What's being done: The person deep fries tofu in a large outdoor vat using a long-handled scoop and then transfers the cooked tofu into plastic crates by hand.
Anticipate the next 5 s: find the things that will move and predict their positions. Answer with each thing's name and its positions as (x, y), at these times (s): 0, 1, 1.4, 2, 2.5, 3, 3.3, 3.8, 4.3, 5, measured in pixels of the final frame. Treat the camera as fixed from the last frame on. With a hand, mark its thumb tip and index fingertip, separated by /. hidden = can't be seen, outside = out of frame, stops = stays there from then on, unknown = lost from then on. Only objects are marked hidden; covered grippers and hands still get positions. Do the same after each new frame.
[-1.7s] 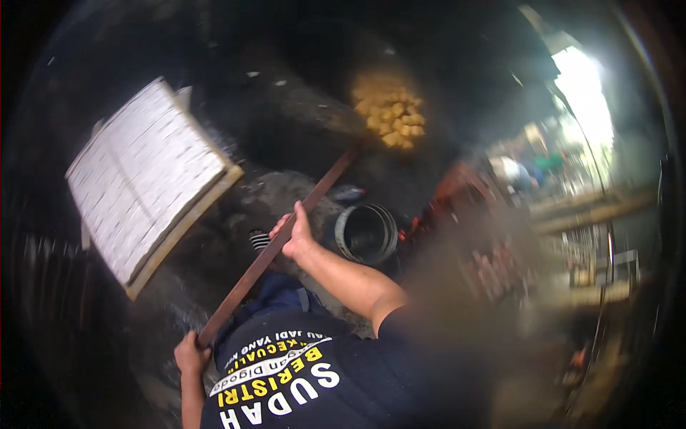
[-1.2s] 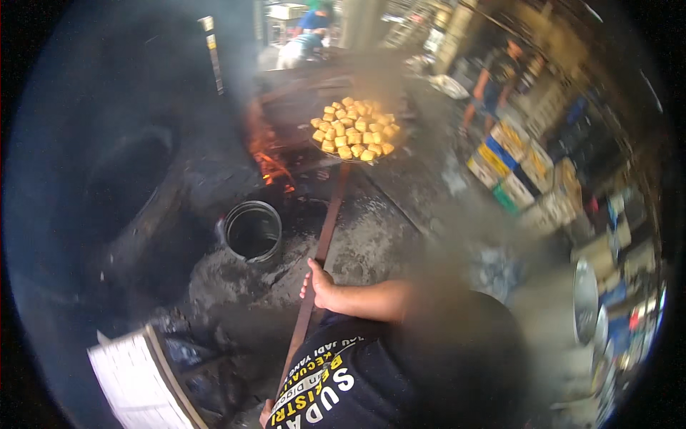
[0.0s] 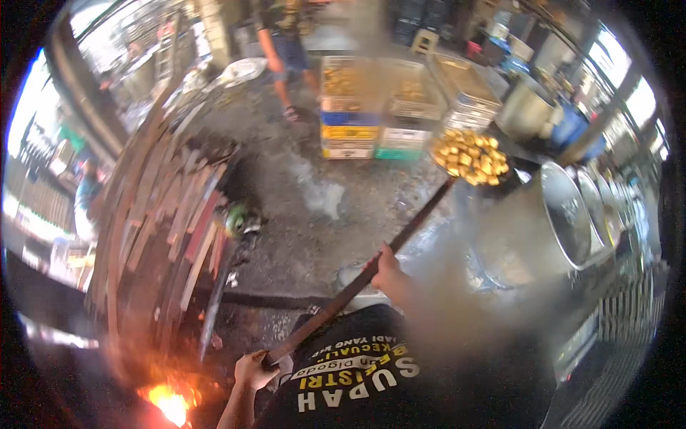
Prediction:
long-handled wire scoop: (394, 246) (382, 126) (385, 114) (386, 118) (386, 114) (380, 116) (367, 115) (349, 114) (343, 151) outside
batch of golden fried tofu cubes: (469, 157) (412, 57) (404, 52) (394, 54) (394, 54) (394, 54) (394, 54) (394, 54) (394, 54) hidden
left hand: (279, 370)/(270, 357) (296, 196)/(293, 198) (300, 185)/(295, 187) (294, 189)/(290, 190) (298, 186)/(293, 189) (291, 188)/(285, 191) (285, 197)/(282, 199) (318, 243)/(319, 250) (313, 299)/(304, 304) outside
right hand: (384, 242)/(378, 255) (373, 133)/(372, 138) (369, 127)/(370, 132) (368, 132)/(369, 136) (371, 125)/(373, 128) (366, 130)/(366, 132) (352, 127)/(353, 129) (336, 130)/(340, 133) (333, 159)/(335, 167) (227, 376)/(243, 382)

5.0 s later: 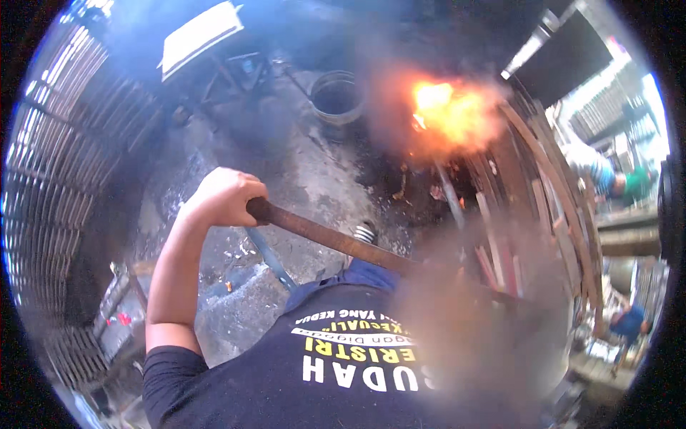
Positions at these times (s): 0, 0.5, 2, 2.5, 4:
long-handled wire scoop: (405, 267) (307, 119) (246, 6) (247, 11) (251, 14)
left hand: (256, 220)/(259, 205) (230, 266)/(229, 265) (189, 128)/(190, 140) (183, 62)/(171, 55) (182, 67)/(182, 58)
right hand: (464, 266)/(450, 273) (319, 97)/(319, 107) (261, 25)/(263, 25) (262, 32)/(270, 33) (203, 51)/(203, 49)

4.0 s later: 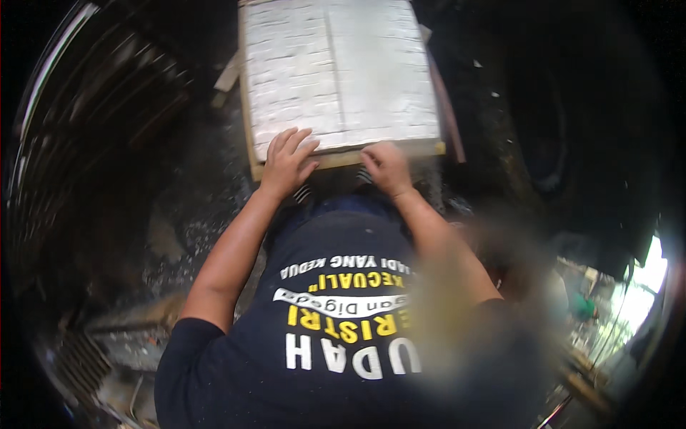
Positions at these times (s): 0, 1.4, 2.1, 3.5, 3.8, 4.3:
left hand: (313, 166)/(317, 143) (404, 160)/(416, 133) (393, 160)/(404, 135) (368, 163)/(378, 136) (364, 164)/(374, 137) unknown
right hand: (367, 159)/(368, 153) (436, 137)/(442, 129) (418, 141)/(423, 128) (390, 148)/(394, 126) (391, 136)/(394, 116) (369, 145)/(373, 118)

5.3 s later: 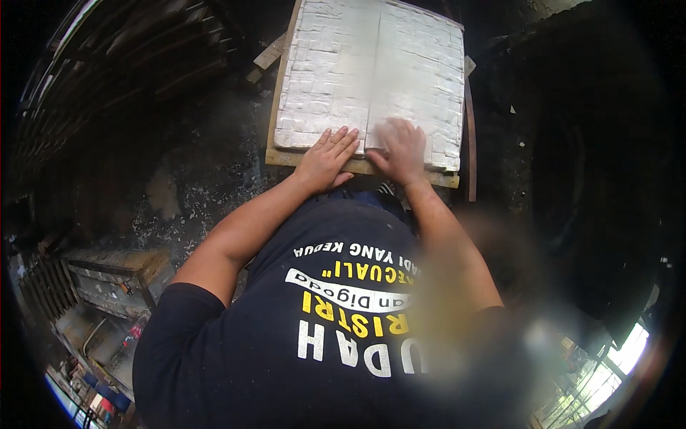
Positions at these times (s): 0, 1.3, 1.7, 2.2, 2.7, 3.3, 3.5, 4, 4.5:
left hand: (350, 176)/(357, 141) (321, 172)/(322, 136) (309, 172)/(303, 132) (301, 172)/(304, 134) (295, 169)/(291, 131) (283, 154)/(271, 128) (280, 147)/(274, 118) (435, 178)/(444, 131) (448, 172)/(453, 126)
right hand: (370, 156)/(379, 128) (336, 140)/(342, 113) (317, 154)/(319, 121) (319, 140)/(320, 110) (301, 145)/(299, 111) (347, 181)/(350, 154) (397, 204)/(402, 189) (450, 159)/(466, 142) (472, 149)/(452, 134)

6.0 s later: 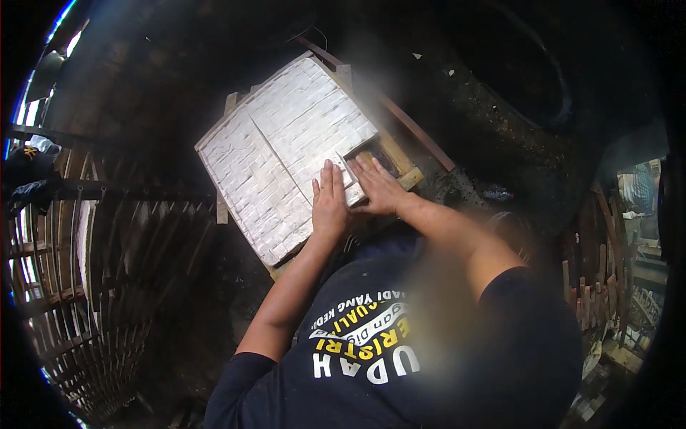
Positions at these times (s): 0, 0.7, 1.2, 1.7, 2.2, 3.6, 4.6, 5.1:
stack of white raw tofu pieces: (348, 180) (332, 187) (347, 183) (399, 135) (482, 62) hidden hidden hidden
left hand: (355, 204)/(333, 168) (344, 215)/(308, 182) (358, 190)/(337, 161) (429, 152)/(430, 124) (361, 140)/(353, 116) (356, 207)/(329, 174) (341, 220)/(300, 188) (321, 233)/(280, 205)
right hand: (351, 214)/(351, 164) (326, 167)/(337, 159) (345, 155)/(348, 159) (428, 123)/(403, 119) (489, 51)/(476, 54) (348, 193)/(350, 166) (338, 183)/(322, 180) (313, 202)/(312, 188)

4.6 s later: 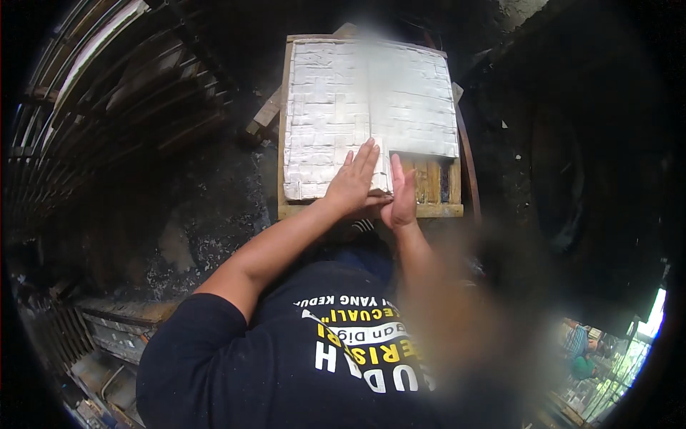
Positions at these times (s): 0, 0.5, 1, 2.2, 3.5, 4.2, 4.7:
stack of white raw tofu pieces: (369, 168) (355, 169) (323, 168) (378, 184) hidden hidden hidden
left hand: (384, 201)/(374, 148) (356, 199)/(342, 148) (316, 196)/(310, 150) (394, 165)/(377, 127) (379, 162)/(374, 128) (326, 194)/(324, 154) (333, 197)/(320, 150)
right hand: (414, 170)/(389, 156) (383, 170)/(374, 155) (320, 191)/(348, 157) (400, 158)/(370, 153) (583, 145)/(578, 153) (318, 191)/(338, 159) (358, 160)/(338, 153)

